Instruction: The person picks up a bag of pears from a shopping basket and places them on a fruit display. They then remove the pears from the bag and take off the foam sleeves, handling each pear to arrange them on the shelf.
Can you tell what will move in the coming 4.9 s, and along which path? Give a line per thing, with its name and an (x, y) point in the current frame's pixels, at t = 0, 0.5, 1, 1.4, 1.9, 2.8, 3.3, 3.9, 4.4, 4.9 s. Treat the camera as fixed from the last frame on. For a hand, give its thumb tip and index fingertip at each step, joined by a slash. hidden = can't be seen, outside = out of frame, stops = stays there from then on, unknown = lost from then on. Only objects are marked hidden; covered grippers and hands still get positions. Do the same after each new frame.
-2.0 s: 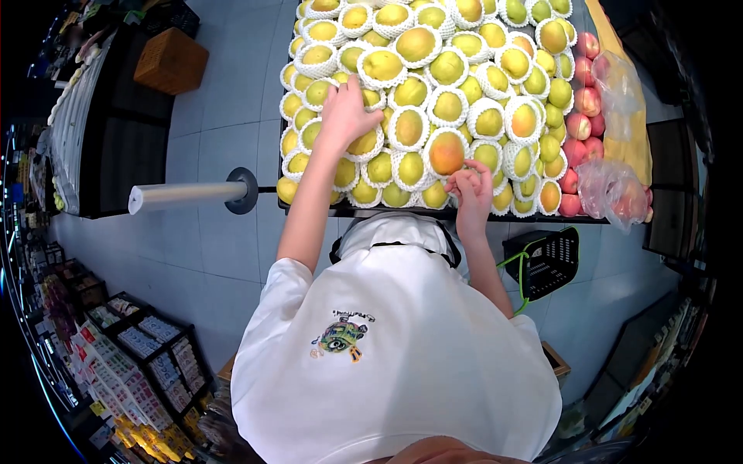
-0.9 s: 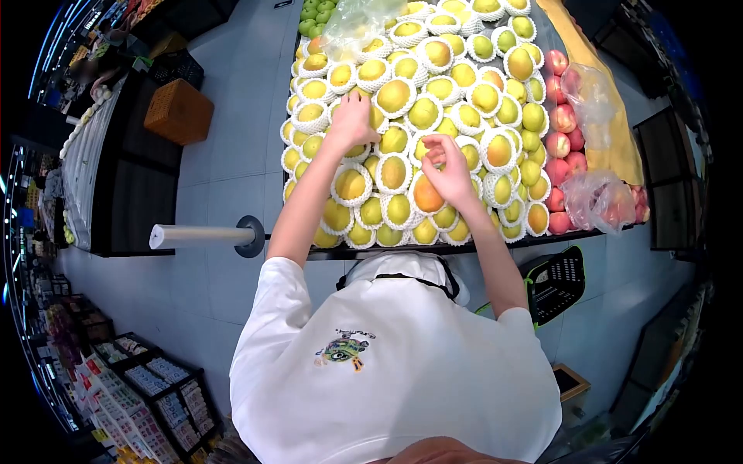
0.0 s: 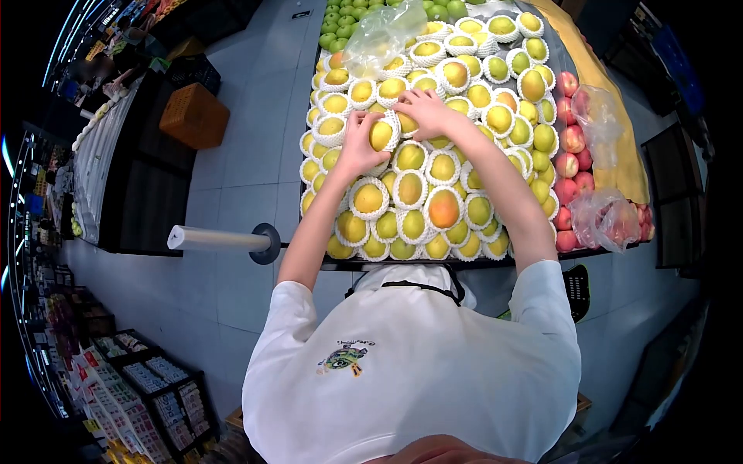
yellow pear in white foam sleeve: (382, 135) (407, 175) (435, 203) (434, 212) (432, 212) (436, 220) (431, 220) (421, 201) (427, 204) (416, 204)
left hand: (384, 152)/(382, 117) (420, 207)/(401, 148) (442, 224)/(435, 185) (447, 245)/(440, 185) (440, 250)/(427, 180) (439, 252)/(431, 206) (430, 236)/(416, 202) (400, 210)/(402, 192) (406, 216)/(421, 206) (401, 216)/(411, 205)
right hand: (419, 139)/(395, 110) (429, 164)/(413, 146) (460, 198)/(444, 180) (454, 213)/(432, 193) (433, 220)/(428, 195) (442, 230)/(434, 205) (446, 220)/(441, 200) (455, 227)/(455, 201) (435, 232)/(452, 220) (427, 232)/(436, 224)

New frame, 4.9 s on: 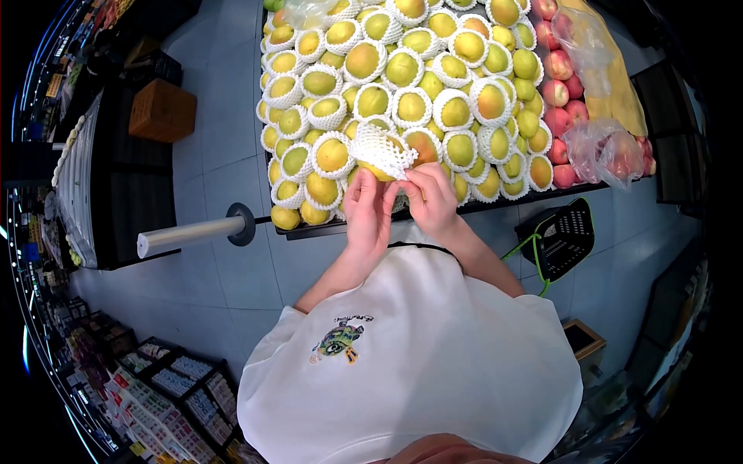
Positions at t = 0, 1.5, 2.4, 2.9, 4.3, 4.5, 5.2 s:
yellow pear in white foam sleeve: (380, 154) (423, 179) (355, 121) (349, 85) (347, 115) stops
left hand: (363, 171)/(375, 156) (408, 220)/(405, 209) (371, 143)/(333, 100) (355, 106)/(338, 69) (379, 72)/(361, 38) (376, 69)/(355, 38) (367, 85)/(362, 48)
right hand: (398, 185)/(405, 174) (464, 153)/(403, 145) (430, 160)/(418, 125) (420, 169)/(417, 138) (452, 144)/(441, 128) (454, 151)/(445, 134) (452, 154)/(445, 139)

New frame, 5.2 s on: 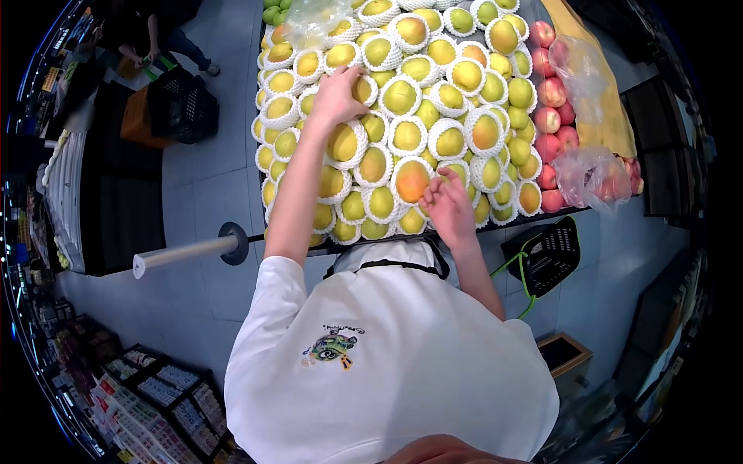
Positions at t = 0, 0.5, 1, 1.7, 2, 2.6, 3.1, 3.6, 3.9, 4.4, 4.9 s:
yellow-green pear in white foam sleeve: (449, 97) (449, 97) (449, 97) (449, 97) (449, 97) (452, 98) (436, 88) (450, 97) (451, 95) hidden hidden
left hand: (365, 112)/(362, 74) (357, 119)/(367, 83) (421, 108)/(393, 83) (424, 97)/(392, 84) (419, 120)/(405, 100) (464, 118)/(445, 86) (456, 100)/(426, 77) (460, 114)/(452, 83) (466, 113)/(453, 81) (464, 105)/(449, 82) (471, 108)/(454, 86)
right hand: (446, 186)/(439, 170) (448, 187)/(441, 173) (454, 195)/(447, 179) (471, 208)/(464, 195) (482, 217)/(479, 204) (507, 144)/(512, 126) (477, 99)/(455, 65) (476, 96)/(454, 63) (482, 96)/(460, 60) (476, 103)/(453, 65) (502, 119)/(505, 98)

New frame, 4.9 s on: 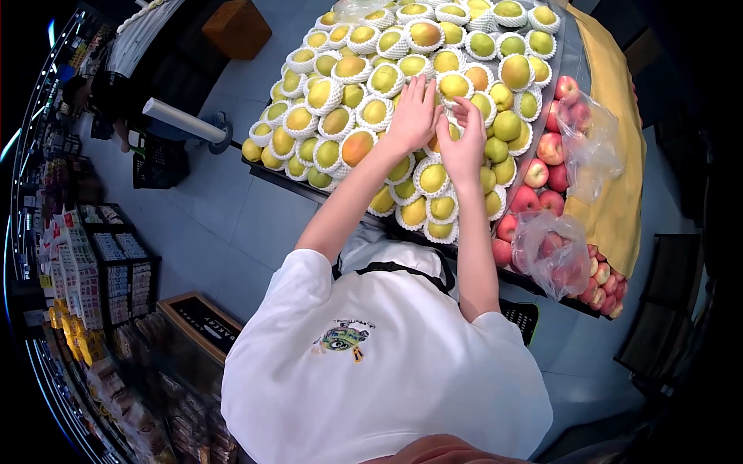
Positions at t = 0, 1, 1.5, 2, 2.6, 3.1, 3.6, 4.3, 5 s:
left hand: (437, 109)/(428, 85) (367, 166)/(365, 143) (366, 163)/(357, 141) (365, 162)/(356, 142) (363, 163)/(357, 143) (360, 167)/(348, 144) (307, 134)/(288, 110) (304, 136)/(280, 107) (295, 145)/(284, 114)
right hand: (441, 116)/(454, 99) (404, 232)/(404, 221) (404, 238)/(404, 230) (393, 237)/(391, 230) (422, 214)/(421, 207) (350, 191)/(347, 184) (311, 166)/(311, 160) (308, 97)/(334, 77) (307, 98)/(330, 76)

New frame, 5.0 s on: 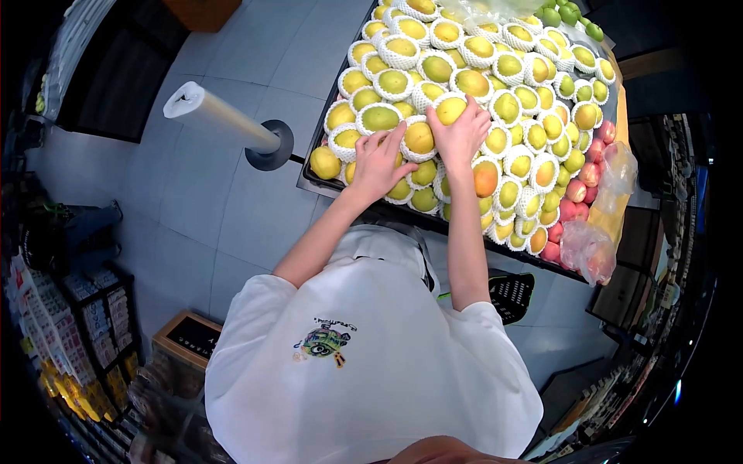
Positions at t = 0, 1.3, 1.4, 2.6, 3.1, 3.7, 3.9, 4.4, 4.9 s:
red-blushed pear in white foam sleeve: (539, 70) (539, 70) (539, 70) (539, 70) (539, 70) (539, 70) (539, 70) (537, 66) (559, 85)
green pear in white foam sleeve: (510, 66) (510, 66) (510, 66) (510, 66) (510, 66) (510, 66) (510, 66) (512, 68) (526, 54)
left hand: (417, 170)/(405, 129) (398, 126)/(398, 101) (402, 102)/(404, 82) (441, 73)/(452, 56) (450, 86)/(452, 64) (482, 62)/(490, 43) (484, 68)/(497, 50) (514, 89)/(517, 55) (526, 70)/(532, 44)
right hand: (430, 112)/(470, 96) (431, 111)/(469, 95) (434, 115)/(470, 98) (496, 96)/(479, 68) (480, 101)/(474, 64) (500, 100)/(517, 77) (530, 101)/(544, 80) (535, 87)/(536, 55) (552, 99)/(566, 73)

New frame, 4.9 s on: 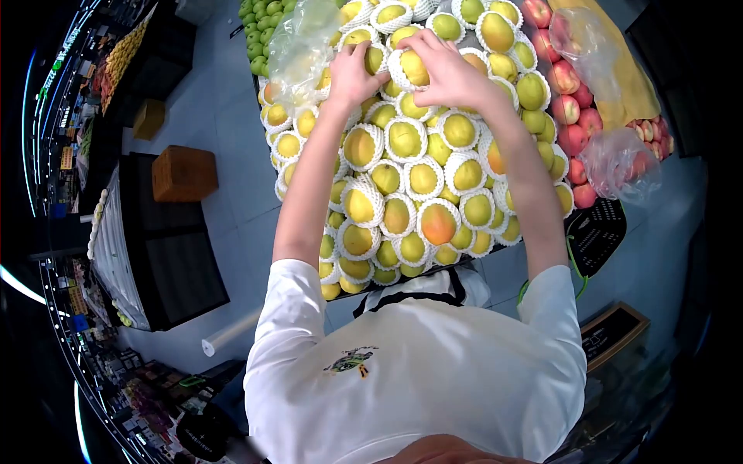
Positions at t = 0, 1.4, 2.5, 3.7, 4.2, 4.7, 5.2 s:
red-blushed pear in white foam sleeve: (412, 67) (376, 94) stops
left hand: (388, 75)/(366, 43) (392, 60)/(365, 29) (396, 94)/(348, 59) (446, 270)/(444, 257) (500, 231)/(499, 219) (498, 193)/(492, 180) (480, 149)/(465, 136)
right hand: (421, 92)/(403, 47) (442, 67)/(439, 58) (471, 201)/(472, 198) (452, 245)/(458, 219) (489, 174)/(500, 128) (491, 175)/(499, 133) (524, 104)/(536, 72)

